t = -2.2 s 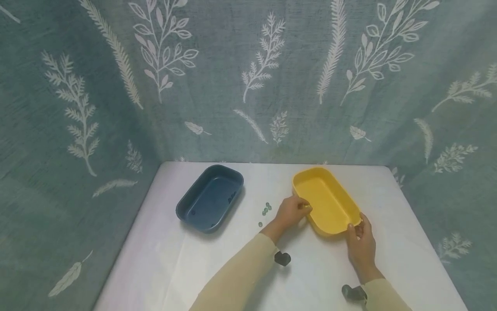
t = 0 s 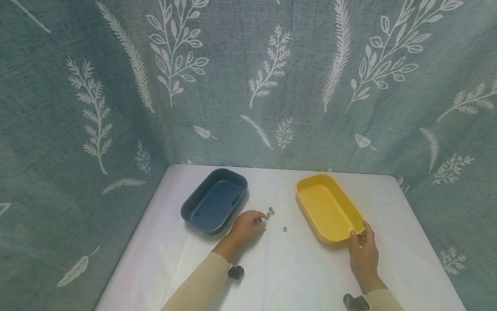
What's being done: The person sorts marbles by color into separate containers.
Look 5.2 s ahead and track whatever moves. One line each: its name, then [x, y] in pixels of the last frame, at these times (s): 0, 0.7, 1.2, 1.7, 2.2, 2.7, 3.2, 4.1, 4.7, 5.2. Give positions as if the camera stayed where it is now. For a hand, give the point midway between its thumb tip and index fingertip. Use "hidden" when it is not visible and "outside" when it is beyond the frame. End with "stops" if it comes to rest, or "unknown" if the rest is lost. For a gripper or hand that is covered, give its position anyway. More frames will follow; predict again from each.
green glass marble: hidden hidden [264, 225] [265, 222] [272, 220] [283, 213] [292, 208] [302, 208] [304, 208] [314, 216]
left hand: [259, 219] [262, 222] [260, 224] [262, 221] [268, 219] [280, 212] [287, 208] [299, 207] stops

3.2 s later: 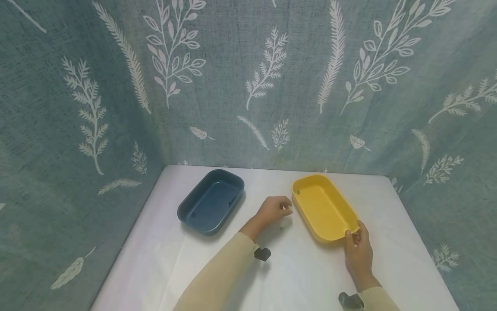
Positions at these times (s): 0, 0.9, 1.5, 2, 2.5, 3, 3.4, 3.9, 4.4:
green glass marble: [290, 207] [300, 206] [302, 206] [312, 214] [312, 214] [312, 214] [312, 214] hidden hidden
left hand: [285, 208] [296, 207] [298, 206] [298, 207] [292, 209] [278, 216] [278, 222] [277, 229] [277, 231]

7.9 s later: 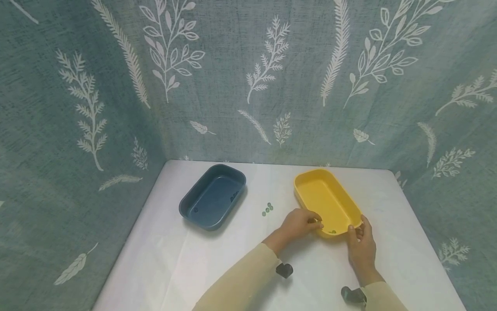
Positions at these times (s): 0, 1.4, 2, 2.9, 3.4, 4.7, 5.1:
green glass marble: [263, 213] [263, 213] [263, 213] [264, 212] [264, 212] [268, 210] [277, 210]
left hand: [315, 223] [295, 219] [276, 213] [258, 211] [259, 211] [263, 210] [271, 210]

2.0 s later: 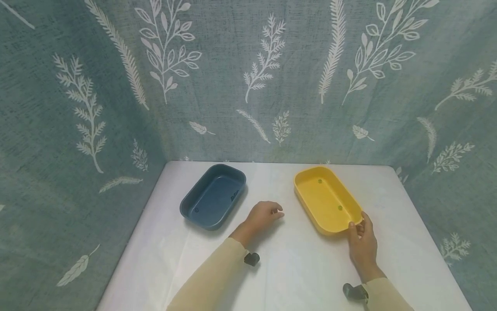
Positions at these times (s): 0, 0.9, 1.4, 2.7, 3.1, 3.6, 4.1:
green glass marble: [264, 212] [264, 211] [264, 211] [268, 208] [277, 209] [293, 209] [306, 212]
left hand: [276, 212] [258, 210] [259, 210] [263, 209] [271, 209] [287, 209] [300, 212]

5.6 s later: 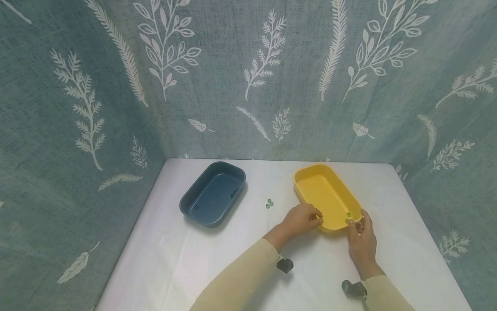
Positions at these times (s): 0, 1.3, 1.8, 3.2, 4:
left hand: [315, 219] [275, 208] [263, 205] [262, 205] [265, 208]

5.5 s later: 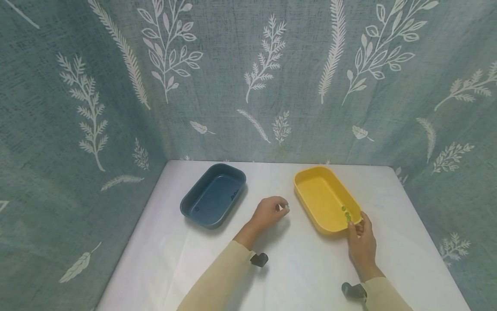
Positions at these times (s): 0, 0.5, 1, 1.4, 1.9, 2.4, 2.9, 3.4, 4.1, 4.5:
green glass marble: [287, 207] [294, 207] [303, 209] [311, 212] [316, 218] [318, 220] [303, 200] [303, 200] [303, 200] hidden
left hand: [282, 207] [291, 207] [299, 209] [304, 212] [310, 218] [313, 221] [311, 221] [295, 215] [268, 201] [265, 201]

